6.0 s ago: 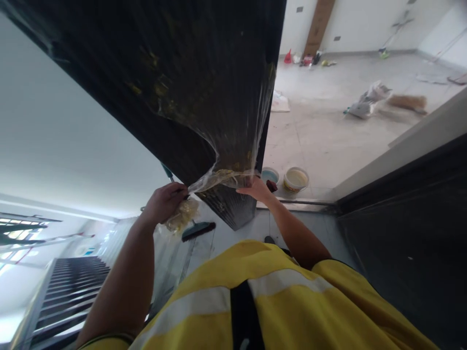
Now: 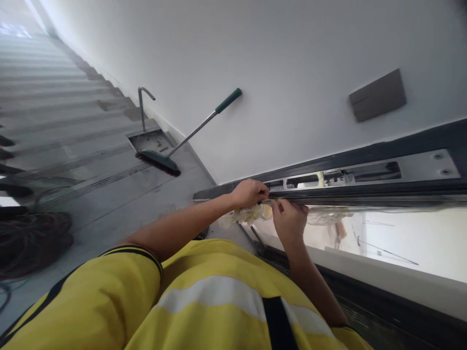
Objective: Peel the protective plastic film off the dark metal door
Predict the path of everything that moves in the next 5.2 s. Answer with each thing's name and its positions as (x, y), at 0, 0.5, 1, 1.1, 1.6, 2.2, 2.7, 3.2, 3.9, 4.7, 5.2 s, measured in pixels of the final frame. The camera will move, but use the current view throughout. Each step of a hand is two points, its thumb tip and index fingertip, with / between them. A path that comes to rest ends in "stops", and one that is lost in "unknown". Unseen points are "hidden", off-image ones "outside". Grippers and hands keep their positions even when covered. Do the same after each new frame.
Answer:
crumpled wad of plastic film: (244, 215) (244, 217) (243, 217) (242, 217) (242, 216) (247, 218) (244, 221) (237, 217) (249, 217) (251, 227) (248, 213)
left hand: (265, 198)/(265, 200) (264, 197)/(264, 198) (264, 196)/(264, 198) (265, 196)/(264, 197) (268, 194)/(263, 194) (270, 194)/(268, 191) (269, 195)/(268, 192) (274, 190)/(272, 194) (275, 195)/(274, 195) (271, 199)/(269, 197) (264, 195)/(264, 193)
right hand: (275, 202)/(275, 207) (274, 200)/(273, 202) (271, 200)/(269, 204) (271, 200)/(268, 203) (270, 199)/(268, 199) (271, 200)/(268, 202) (269, 196)/(268, 200) (272, 198)/(269, 199) (272, 200)/(269, 203) (281, 195)/(278, 200) (279, 189)/(270, 193)

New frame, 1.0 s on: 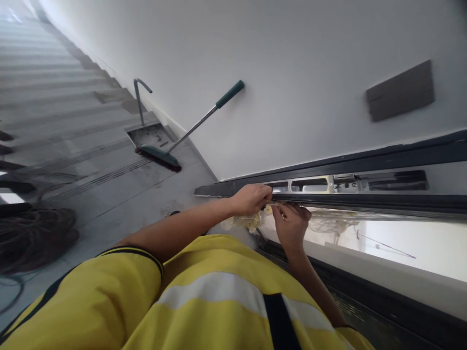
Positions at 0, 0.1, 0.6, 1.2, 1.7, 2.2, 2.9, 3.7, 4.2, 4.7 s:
clear protective film with yellow print: (336, 219) (336, 218) (335, 214) (336, 215) (335, 215) (335, 215) (339, 216) (334, 228) hidden hidden
crumpled wad of plastic film: (245, 223) (245, 222) (245, 222) (250, 224) (247, 227) (239, 224) (252, 224) (254, 235) (251, 217) (249, 220)
left hand: (268, 201)/(268, 202) (268, 200)/(268, 201) (272, 200)/(267, 199) (274, 199)/(272, 195) (274, 200)/(272, 197) (279, 196)/(276, 199) (280, 200)/(279, 201) (276, 206)/(273, 202) (268, 199)/(267, 196) (273, 205)/(271, 196)
right hand: (275, 205)/(273, 208) (276, 205)/(272, 207) (274, 204)/(272, 203) (275, 205)/(272, 206) (273, 202)/(272, 205) (276, 203)/(273, 204) (277, 206)/(273, 208) (287, 202)/(283, 206) (285, 194)/(274, 198) (280, 193)/(276, 194)

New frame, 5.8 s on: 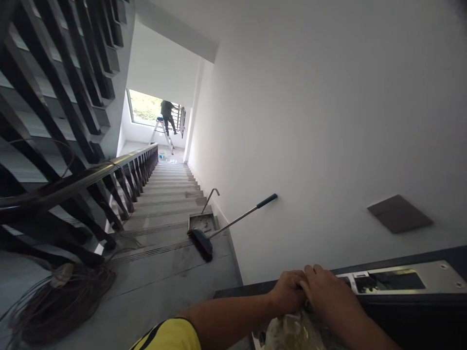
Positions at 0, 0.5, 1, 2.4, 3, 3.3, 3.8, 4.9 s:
clear protective film with yellow print: hidden hidden (384, 344) outside outside outside outside outside
crumpled wad of plastic film: (290, 332) (297, 339) (266, 337) outside outside outside outside (245, 277)
left hand: (313, 295)/(312, 301) (313, 292)/(314, 297) (300, 288)/(293, 288) (307, 316)/(295, 325) (290, 319)/(287, 331) (286, 321)/(284, 335) (287, 307)/(283, 323) (288, 303)/(286, 304)
right hand: (309, 280)/(306, 284) (313, 279)/(307, 281) (310, 318)/(304, 309) (301, 326)/(303, 334) (292, 326)/(291, 322) (288, 323)/(289, 328) (288, 325)/(289, 319) (288, 319)/(286, 317)

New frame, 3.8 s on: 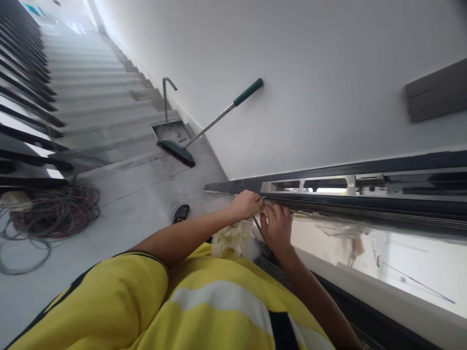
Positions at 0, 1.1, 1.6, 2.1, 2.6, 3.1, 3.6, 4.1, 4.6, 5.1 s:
clear protective film with yellow print: (336, 224) (337, 224) (335, 223) (336, 224) (336, 225) (331, 231) (310, 213) outside outside hidden
crumpled wad of plastic film: (233, 240) (221, 184) (217, 208) (230, 203) (230, 218) (225, 234) (209, 229) (235, 245) (346, 300) (370, 291)
left hand: (263, 200)/(259, 210) (265, 199)/(262, 199) (253, 192)/(250, 194) (267, 197)/(263, 196) (255, 190)/(252, 191) (261, 199)/(250, 206) (241, 195)/(234, 201) (267, 217)/(258, 221) (405, 251)/(390, 218) (461, 262)/(413, 240)
right hand: (264, 212)/(264, 207) (263, 207)/(262, 206) (264, 206)/(262, 205) (263, 207)/(262, 206) (265, 206)/(264, 203) (264, 208)/(261, 207) (264, 205)/(260, 205) (309, 224)/(309, 211) (427, 237)/(442, 236) outside

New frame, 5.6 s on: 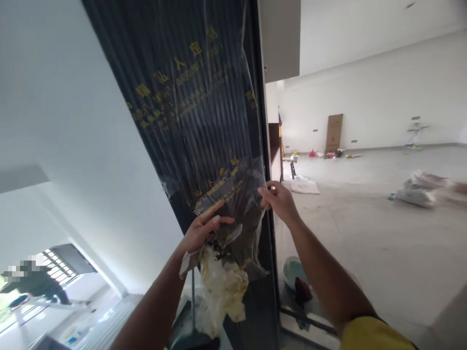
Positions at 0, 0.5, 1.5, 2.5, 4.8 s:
clear protective film with yellow print: (208, 131) (205, 124) (193, 117) (195, 110) (176, 97)
crumpled wad of plastic film: (220, 288) (211, 286) (191, 293) (193, 252) (192, 236)
left hand: (221, 218)/(222, 203) (218, 219)/(225, 208) (196, 226)/(224, 221) (181, 174)/(194, 169) (181, 170)/(192, 168)
right hand: (260, 192)/(261, 193) (237, 188)/(236, 199) (200, 209)/(195, 204) (262, 92)/(264, 92) (166, 57)/(163, 63)

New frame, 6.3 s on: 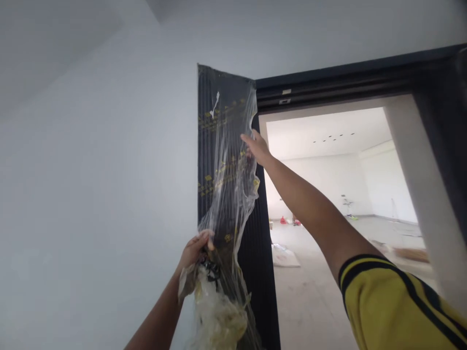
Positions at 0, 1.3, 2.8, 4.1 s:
clear protective film with yellow print: (228, 180) (223, 188) (221, 183) (229, 182)
crumpled wad of plastic film: (216, 311) outside outside (191, 282)
left hand: (213, 232)/(214, 234) (204, 255)/(212, 248) (192, 220)/(192, 231) (167, 198)/(177, 199)
right hand: (244, 132)/(246, 134) (219, 215)/(220, 215) (212, 173)/(211, 173) (228, 173)/(218, 179)

